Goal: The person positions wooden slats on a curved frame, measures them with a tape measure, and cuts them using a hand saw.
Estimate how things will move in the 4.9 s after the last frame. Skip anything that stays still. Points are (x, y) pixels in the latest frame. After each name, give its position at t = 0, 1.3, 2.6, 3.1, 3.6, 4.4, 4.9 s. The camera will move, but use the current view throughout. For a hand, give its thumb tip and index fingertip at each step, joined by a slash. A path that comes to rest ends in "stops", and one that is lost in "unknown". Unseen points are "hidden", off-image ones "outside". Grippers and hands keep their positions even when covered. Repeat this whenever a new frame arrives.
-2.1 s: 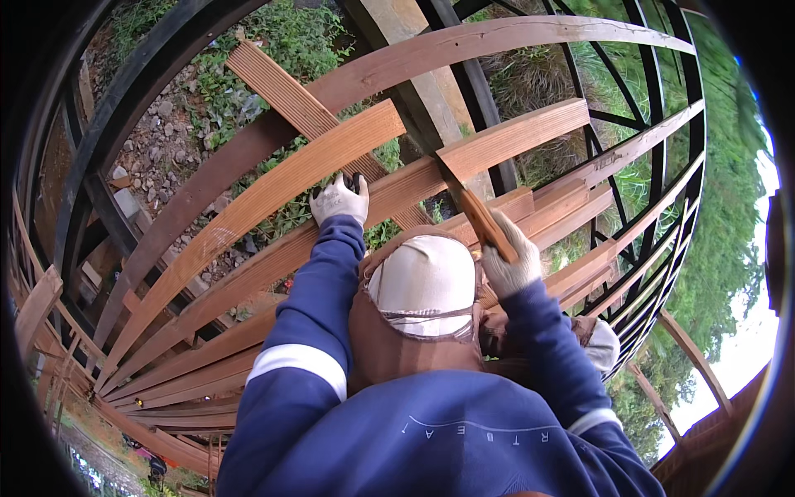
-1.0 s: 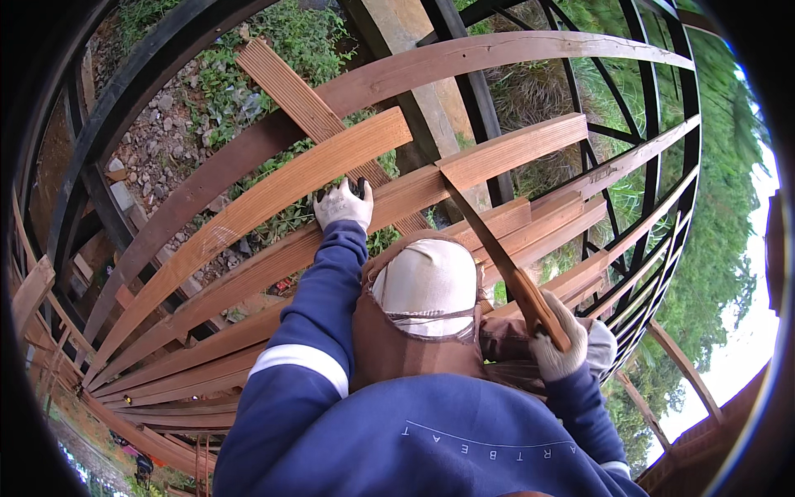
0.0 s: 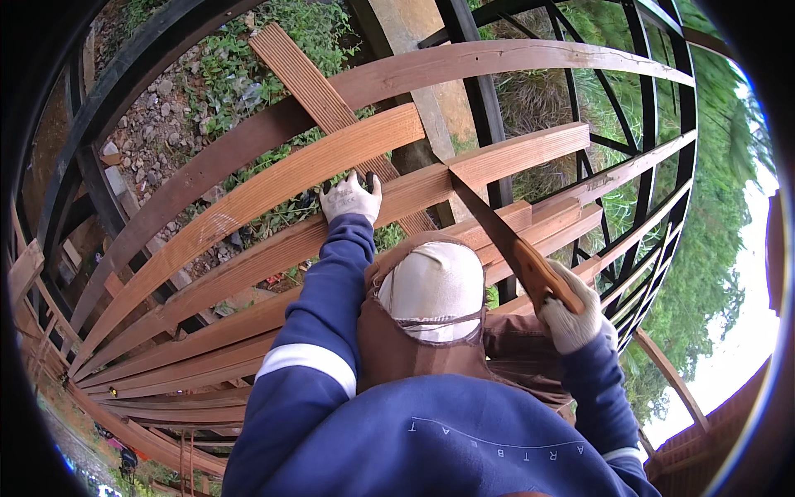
hand saw with wooden handle: (512, 245) (481, 191) (516, 294) (517, 293) (517, 289) (473, 186) (473, 187)
right hand: (548, 294)/(547, 262) (506, 242)/(509, 217) (534, 349)/(543, 313) (539, 345)/(545, 307) (540, 345)/(544, 307) (483, 228)/(489, 203) (484, 238)/(491, 211)

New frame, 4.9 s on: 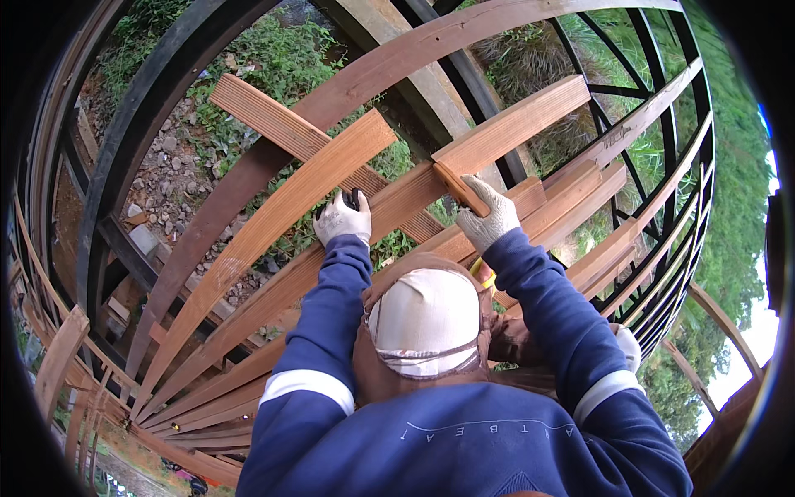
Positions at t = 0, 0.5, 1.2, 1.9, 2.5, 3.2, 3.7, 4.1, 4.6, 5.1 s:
hand saw with wooden handle: (447, 176) (452, 190) (492, 238) (492, 246) (508, 262) (519, 275) (495, 200) (513, 180) (508, 176) (532, 167)
short wooden slat offcut: (514, 123) (514, 123) (514, 123) (521, 125) (494, 122) (513, 94) (389, 132) (387, 190) (45, 373) hidden
left hand: (358, 199)/(342, 204) (356, 199)/(342, 207) (347, 194)/(336, 205) (486, 139)/(451, 132) (470, 122)/(432, 122) (460, 98)/(434, 102) (370, 210)/(345, 210) (368, 254)/(367, 245) (93, 282)/(100, 242) (338, 291)/(342, 284)
right hand: (474, 227)/(474, 195) (469, 227)/(473, 194) (523, 289)/(525, 250) (512, 305)/(517, 262) (526, 311)/(532, 273) (541, 322)/(540, 282) (539, 223)/(526, 196) (561, 188)/(543, 165) (555, 185)/(542, 166) (563, 204)/(556, 176)

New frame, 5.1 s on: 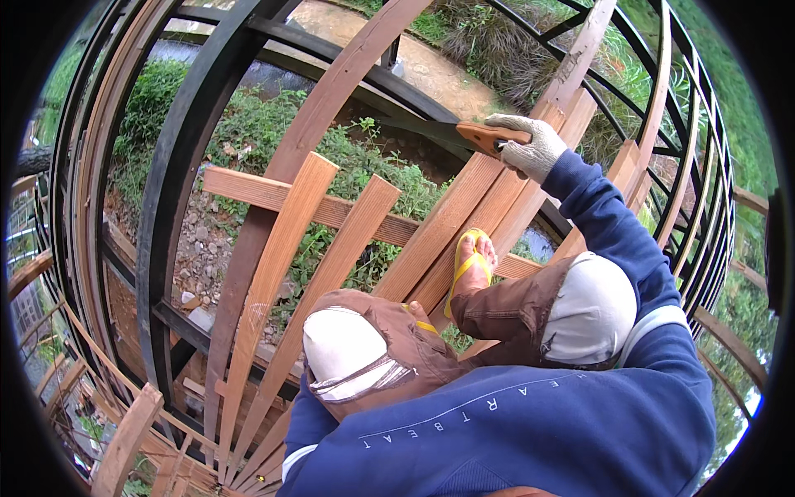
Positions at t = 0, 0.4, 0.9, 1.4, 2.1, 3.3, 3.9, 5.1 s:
hand saw with wooden handle: (455, 130) (525, 125) (632, 316) (609, 377) (554, 280) (551, 173) (521, 171) (485, 162)
long grooved wooden slat: (391, 286) (391, 286) (391, 286) (391, 286) (368, 382) (341, 340) (352, 414) (312, 358)
left hand: (346, 307)/(350, 300) (329, 370)/(328, 360) (320, 448)/(320, 441) (314, 395)/(318, 393) (397, 334)/(390, 332) (341, 282)/(342, 297) (334, 391)/(327, 364) (306, 359)/(309, 344)
right hand: (502, 150)/(488, 127) (564, 173)/(559, 147) (629, 365)/(638, 344) (608, 424)/(620, 399) (570, 350)/(579, 312) (585, 217)/(576, 172) (566, 214)/(554, 166) (543, 197)/(526, 155)

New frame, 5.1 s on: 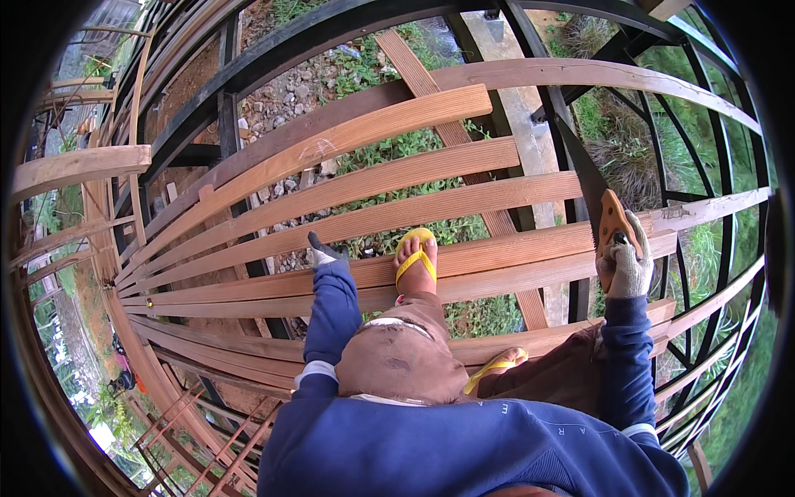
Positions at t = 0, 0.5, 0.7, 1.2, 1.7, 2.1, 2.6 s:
hand saw with wooden handle: (599, 193) (604, 203) (609, 194) (581, 188) (584, 192) (589, 194) (597, 201)
long grooved wooden slat: (311, 235) (309, 236) (324, 231) (321, 233) (326, 232) (334, 229) (326, 228)
left hand: (308, 228)/(320, 224) (332, 217)/(341, 224) (337, 212)/(348, 221) (336, 216)/(346, 230) (328, 223)/(338, 216) (335, 210)/(345, 211) (317, 217)/(326, 213)
right hand: (618, 249)/(627, 215) (632, 260)/(643, 225) (630, 257)/(641, 215) (607, 238)/(615, 200) (605, 240)/(611, 207) (610, 248)/(617, 212) (615, 259)/(624, 222)

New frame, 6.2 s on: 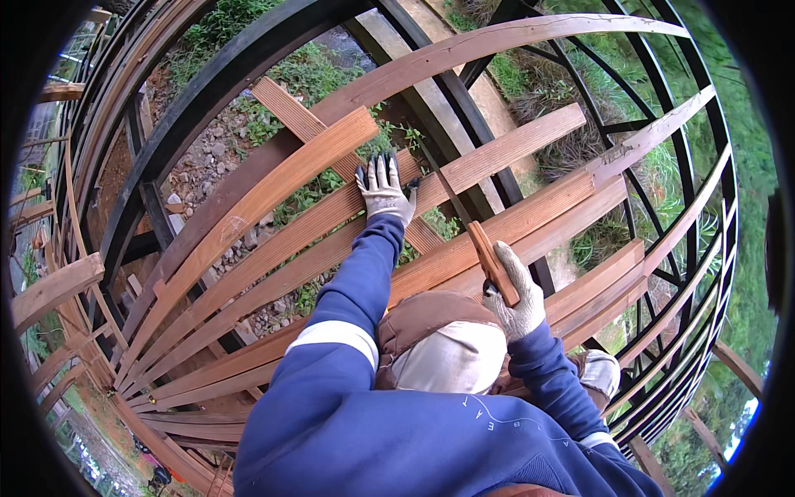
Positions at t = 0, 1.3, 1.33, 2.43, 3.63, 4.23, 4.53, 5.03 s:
hand saw with wooden handle: (470, 224) (474, 215) (473, 214) (483, 240) (450, 187) (445, 176) (482, 240) (488, 248)
left hand: (413, 183)/(387, 152) (416, 195)/(417, 169) (417, 196)/(421, 171) (415, 197)/(422, 177) (422, 193)/(420, 164) (421, 194)/(419, 164) stops
right hand: (492, 284)/(502, 245) (509, 284)/(518, 240) (508, 282)/(516, 239) (520, 312)/(527, 264) (469, 233)/(476, 197) (466, 214)/(470, 183) (519, 302)/(520, 262) (529, 311)/(529, 269)

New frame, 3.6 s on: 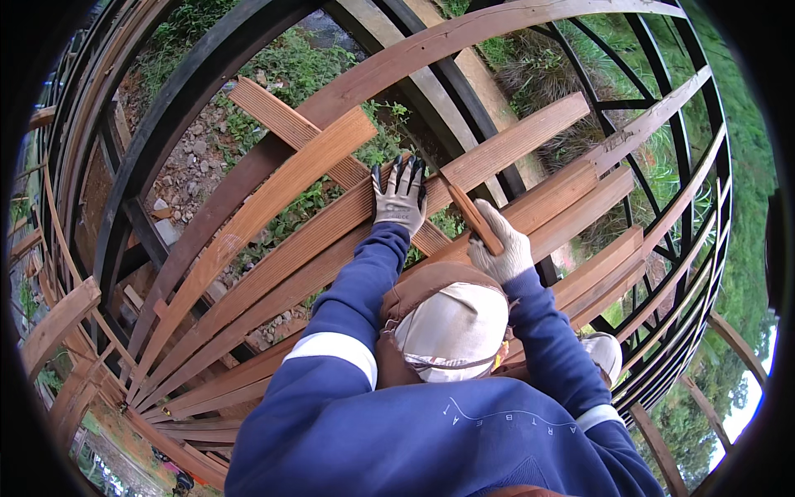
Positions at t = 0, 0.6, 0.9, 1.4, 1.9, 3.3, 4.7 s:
hand saw with wooden handle: (457, 196) (451, 184) (493, 252) (499, 259) (503, 263) (503, 266) (454, 194)
right hand: (479, 244)/(484, 206) (474, 224)/(477, 190) (531, 313)/(531, 274) (540, 320)/(539, 280) (537, 323)/(539, 284) (531, 325)/(539, 289) (479, 238)/(481, 206)

